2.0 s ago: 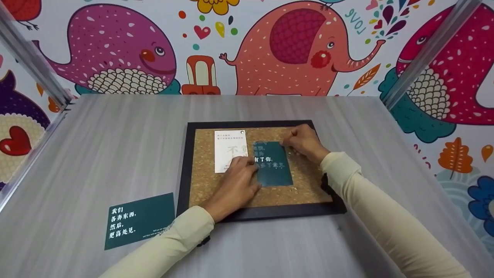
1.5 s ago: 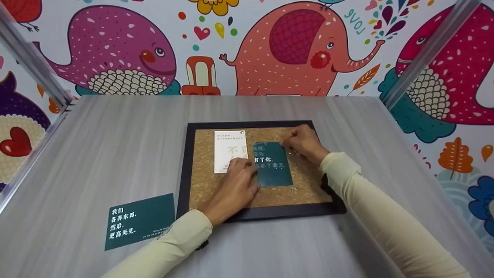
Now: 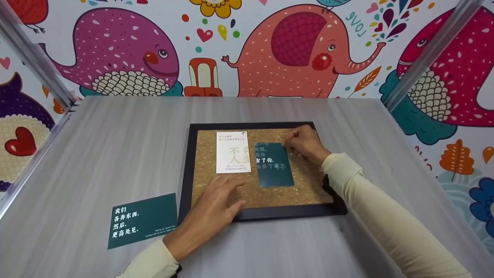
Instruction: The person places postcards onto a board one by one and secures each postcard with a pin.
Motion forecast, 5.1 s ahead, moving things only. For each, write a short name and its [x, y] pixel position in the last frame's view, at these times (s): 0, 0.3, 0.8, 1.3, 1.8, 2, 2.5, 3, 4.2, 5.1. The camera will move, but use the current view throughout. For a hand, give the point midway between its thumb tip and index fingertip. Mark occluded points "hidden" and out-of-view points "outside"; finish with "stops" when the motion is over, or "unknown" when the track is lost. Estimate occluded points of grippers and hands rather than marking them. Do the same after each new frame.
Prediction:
left hand: [244, 195] [228, 196] [189, 198] [153, 203] [132, 210] [129, 213] [126, 221] [125, 223] [110, 215] [103, 208]

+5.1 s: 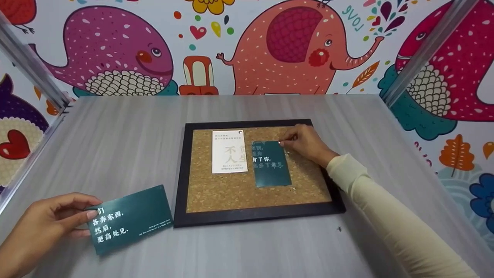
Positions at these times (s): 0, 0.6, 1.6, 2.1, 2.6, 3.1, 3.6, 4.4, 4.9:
large green postcard with white text: [130, 219] [129, 213] [170, 192] [188, 187] [205, 185] [217, 187] [223, 187] [225, 190] [226, 191]
left hand: [97, 211] [95, 206] [141, 186] [163, 179] [181, 175] [195, 176] [203, 176] [206, 178] [207, 179]

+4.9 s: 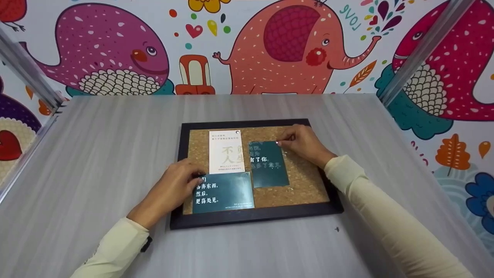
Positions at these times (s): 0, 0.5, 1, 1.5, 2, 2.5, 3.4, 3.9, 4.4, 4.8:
left hand: [204, 180] [203, 183] [202, 192] [202, 200] stops
right hand: [277, 146] [278, 146] [278, 146] [278, 146] [278, 145] [286, 156] [297, 176] [310, 193] [326, 215] [337, 230]

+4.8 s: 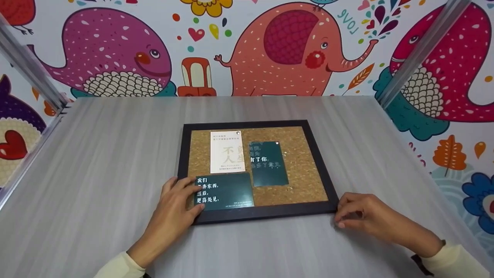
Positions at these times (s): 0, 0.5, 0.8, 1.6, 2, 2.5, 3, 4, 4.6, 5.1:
small metal pin: [335, 227] [334, 228] [332, 228] [306, 203] [292, 194] [275, 185] [259, 180] [248, 174] stops
right hand: [335, 228] [334, 236] [331, 236] [304, 208] [290, 199] [275, 191] [260, 184] [247, 178] stops

